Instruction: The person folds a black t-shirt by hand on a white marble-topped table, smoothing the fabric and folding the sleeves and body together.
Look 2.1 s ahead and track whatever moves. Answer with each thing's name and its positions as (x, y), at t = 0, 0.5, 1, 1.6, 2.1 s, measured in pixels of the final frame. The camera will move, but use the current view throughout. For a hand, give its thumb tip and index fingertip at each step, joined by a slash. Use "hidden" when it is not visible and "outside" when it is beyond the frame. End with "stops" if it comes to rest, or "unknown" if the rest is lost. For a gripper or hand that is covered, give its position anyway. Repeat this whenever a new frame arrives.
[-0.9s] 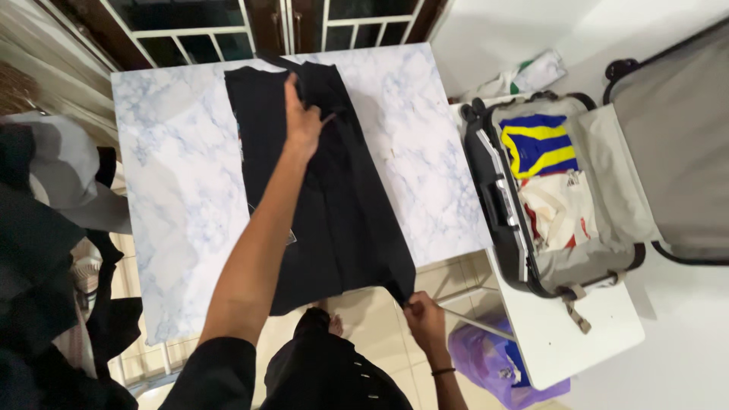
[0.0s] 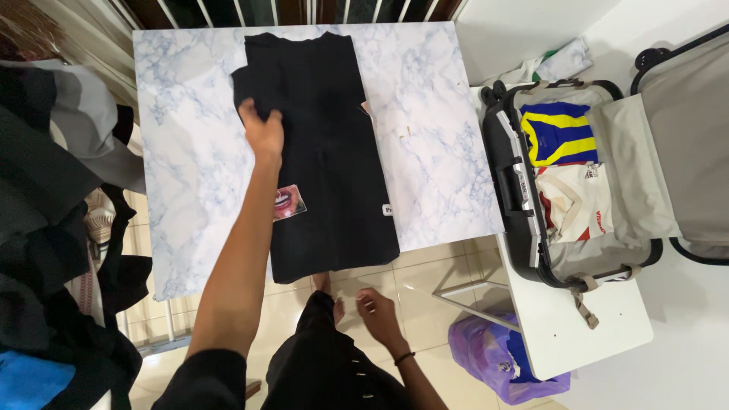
black t-shirt: (322, 159) (323, 162) (319, 162) (319, 151) (320, 143)
left hand: (275, 110)/(249, 96) (346, 262)/(335, 253) (346, 263)/(341, 264) (345, 242)/(341, 244) (347, 221)/(349, 222)
right hand: (357, 304)/(357, 298) (393, 264)/(403, 256) (397, 257)/(398, 265) (404, 240)/(400, 241) (367, 184)/(358, 191)

